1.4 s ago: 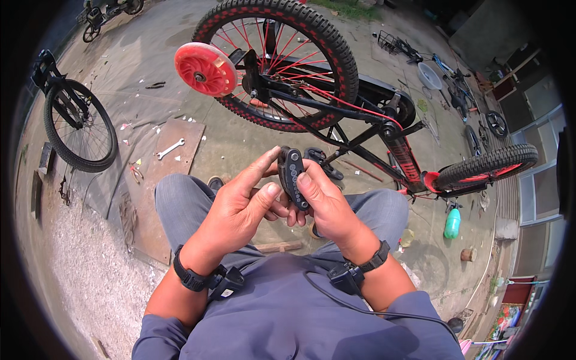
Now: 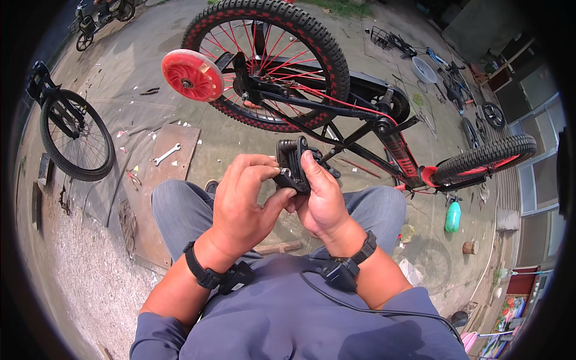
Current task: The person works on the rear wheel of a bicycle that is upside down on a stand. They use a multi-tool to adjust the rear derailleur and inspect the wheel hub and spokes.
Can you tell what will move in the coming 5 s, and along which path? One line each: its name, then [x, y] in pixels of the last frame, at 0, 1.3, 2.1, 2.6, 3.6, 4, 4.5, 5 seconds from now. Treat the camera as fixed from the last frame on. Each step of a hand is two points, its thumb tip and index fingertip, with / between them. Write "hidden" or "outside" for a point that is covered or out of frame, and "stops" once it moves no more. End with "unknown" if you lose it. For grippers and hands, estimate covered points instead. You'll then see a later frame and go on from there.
black folding multi-tool: [292, 166] [306, 157] [309, 154] [307, 157] [294, 157] [272, 185] [284, 175] [286, 176]
silver socket bit: hidden [294, 201] [295, 201] [278, 195] hidden hidden [237, 193] [256, 194]
left hand: [286, 192]/[275, 169] [299, 213]/[289, 198] [299, 213]/[288, 193] [278, 198]/[282, 190] [277, 200]/[269, 205] [261, 177]/[263, 185] [256, 179]/[253, 173] [285, 190]/[279, 175]
right hand: [311, 151]/[283, 158] [323, 147]/[294, 142] [333, 139]/[293, 137] [331, 141]/[293, 138] [315, 149]/[281, 147] [274, 186]/[261, 166] [289, 177]/[282, 159] [289, 173]/[284, 163]

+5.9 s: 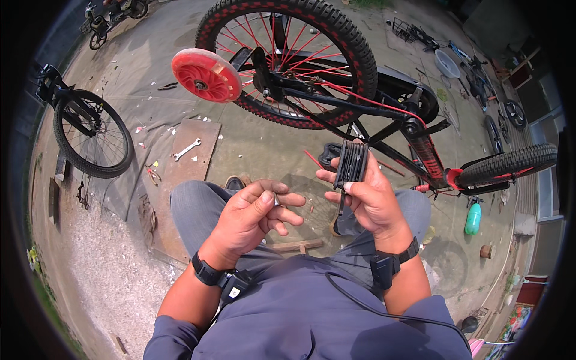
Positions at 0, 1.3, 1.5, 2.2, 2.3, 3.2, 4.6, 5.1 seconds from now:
black folding multi-tool: [351, 166] [350, 160] [348, 162] [342, 169] [336, 174] [311, 160] [267, 137] [269, 137]
silver socket bit: [275, 202] [290, 194] [290, 193] [286, 187] [289, 191] [275, 121] [281, 107] [285, 108]
left hand: [266, 190]/[284, 188] [288, 197]/[293, 188] [288, 194]/[294, 188] [278, 185]/[286, 188] [278, 185]/[287, 190] [305, 174]/[298, 151] [274, 131]/[270, 126] [276, 133]/[270, 124]
right hand: [346, 185]/[349, 145] [331, 178]/[352, 130] [326, 184]/[351, 130] [310, 199]/[347, 135] [308, 201]/[343, 135] [308, 169]/[322, 151] [302, 88]/[298, 76] [301, 90]/[287, 75]

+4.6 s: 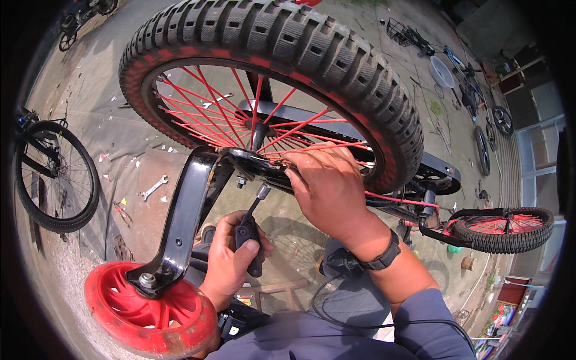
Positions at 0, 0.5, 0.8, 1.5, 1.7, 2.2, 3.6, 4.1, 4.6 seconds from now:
black folding multi-tool: [248, 241] [250, 238] [249, 236] [246, 229] [244, 217] [263, 213] [270, 215] stops
silver socket bit: [263, 192] [267, 189] [266, 189] [279, 220] [279, 206] [298, 206] [308, 215] [311, 216] [312, 217]
left hand: [257, 241]/[249, 215] [259, 237]/[249, 210] [259, 236]/[248, 209] [263, 227]/[253, 207] [262, 219]/[250, 188] [282, 217]/[266, 164] [287, 222]/[277, 164] [289, 222]/[282, 165] [288, 222]/[282, 165]
right hand: [294, 173]/[289, 155] [293, 180]/[272, 159] [295, 179]/[283, 154] [300, 175]/[301, 166] [300, 175]/[300, 166] [298, 174]/[299, 167] [304, 189]/[304, 170] [303, 184]/[304, 173] [299, 184]/[297, 161]

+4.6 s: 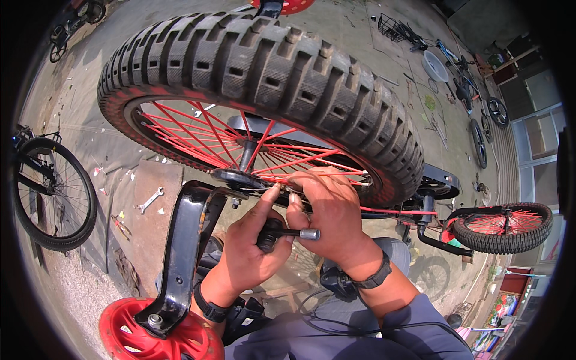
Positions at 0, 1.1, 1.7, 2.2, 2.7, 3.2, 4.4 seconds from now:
black folding multi-tool: [269, 235] [265, 236] [256, 262] [260, 257] [267, 256] [285, 255] [285, 264]
silver socket bit: [310, 234] [304, 233] [263, 205] [269, 199] [274, 195] [277, 197] [280, 199]
left hand: [285, 239]/[276, 184] [280, 240]/[270, 188] [247, 240]/[263, 221] [251, 229]/[266, 211] [261, 230]/[267, 207] [293, 238]/[277, 209] [280, 239]/[287, 213]
right hand: [295, 202]/[292, 178] [283, 198]/[283, 179] [281, 195]/[285, 180] [282, 196]/[284, 178] [287, 190]/[283, 180] [279, 184]/[282, 179] [281, 182]/[283, 181]

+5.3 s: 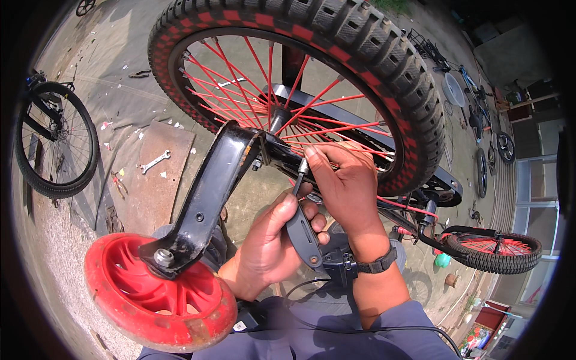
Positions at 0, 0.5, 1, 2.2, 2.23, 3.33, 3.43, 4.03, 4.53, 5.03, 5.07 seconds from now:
black folding multi-tool: [303, 236] [286, 215] [297, 232] [305, 238] [306, 238] [305, 241] [304, 240] [302, 233] [294, 206] [294, 227] [294, 227]
left hand: [284, 194]/[312, 185] [298, 217]/[283, 181] [306, 207]/[301, 190] [302, 201]/[311, 185] [297, 199]/[311, 184] [302, 202]/[309, 186] [298, 199]/[309, 185] [301, 197]/[308, 184] [300, 207]/[286, 175] [309, 207]/[298, 188] [308, 207]/[299, 188]
right hand: [311, 151]/[312, 150] [312, 151]/[314, 149] [312, 150]/[312, 151] [313, 150]/[312, 152] [313, 150]/[312, 152] [313, 150]/[314, 151] [313, 150]/[313, 152] [322, 165]/[313, 151] stops

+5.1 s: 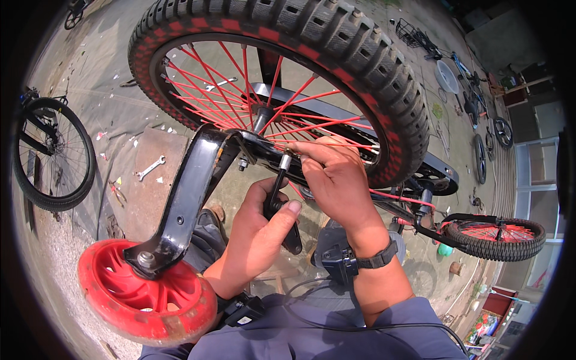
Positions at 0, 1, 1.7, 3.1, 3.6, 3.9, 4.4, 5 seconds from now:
black folding multi-tool: [284, 224] [287, 226] [286, 222] [276, 210] [288, 231] [284, 231] [270, 213] [278, 229]
left hand: [295, 203]/[287, 185] [292, 203]/[289, 185] [292, 199]/[294, 180] [288, 209]/[272, 177] [276, 195]/[293, 181] [261, 188]/[295, 178] [292, 212]/[276, 186] [255, 187]/[292, 178]

